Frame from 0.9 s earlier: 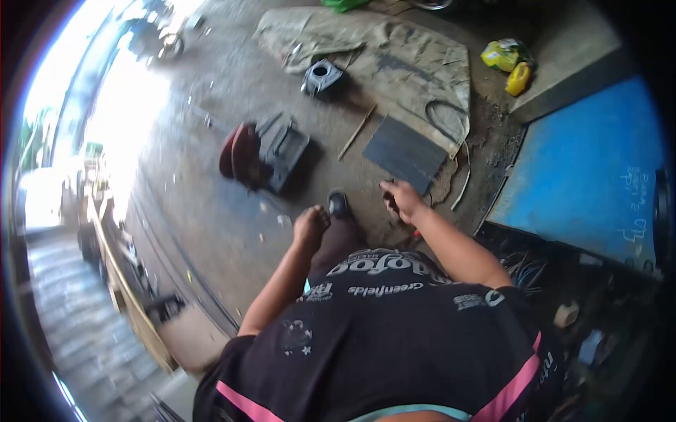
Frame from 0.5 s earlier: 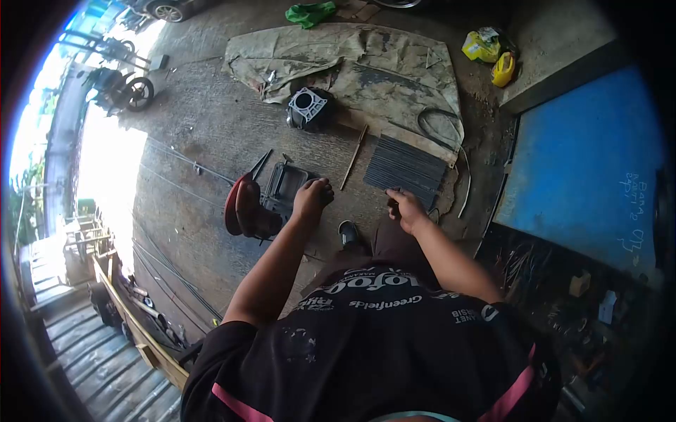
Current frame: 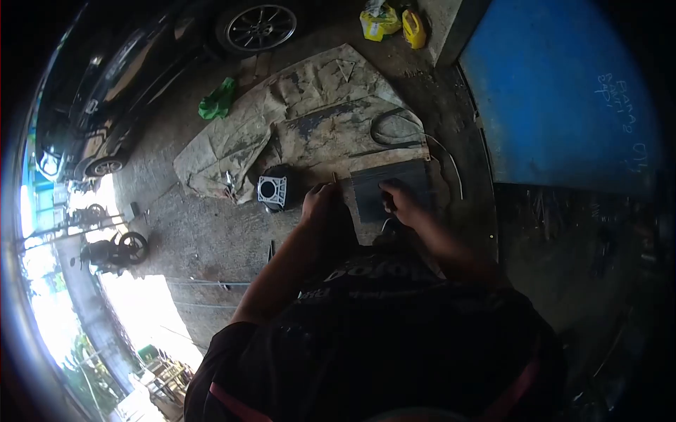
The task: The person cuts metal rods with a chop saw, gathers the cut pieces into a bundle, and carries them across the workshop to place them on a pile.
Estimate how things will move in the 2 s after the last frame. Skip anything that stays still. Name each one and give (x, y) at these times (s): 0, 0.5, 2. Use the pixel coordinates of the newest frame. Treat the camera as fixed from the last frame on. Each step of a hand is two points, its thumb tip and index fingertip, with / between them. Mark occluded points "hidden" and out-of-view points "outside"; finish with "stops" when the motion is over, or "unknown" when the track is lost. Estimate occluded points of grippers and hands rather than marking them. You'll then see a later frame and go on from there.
small bundle of cut metal rods: (387, 196) (388, 158) hidden
left hand: (333, 185)/(336, 189) (351, 101)/(349, 105) (403, 192)/(400, 194)
right hand: (382, 184)/(384, 189) (395, 155)/(390, 156) (403, 208)/(406, 218)

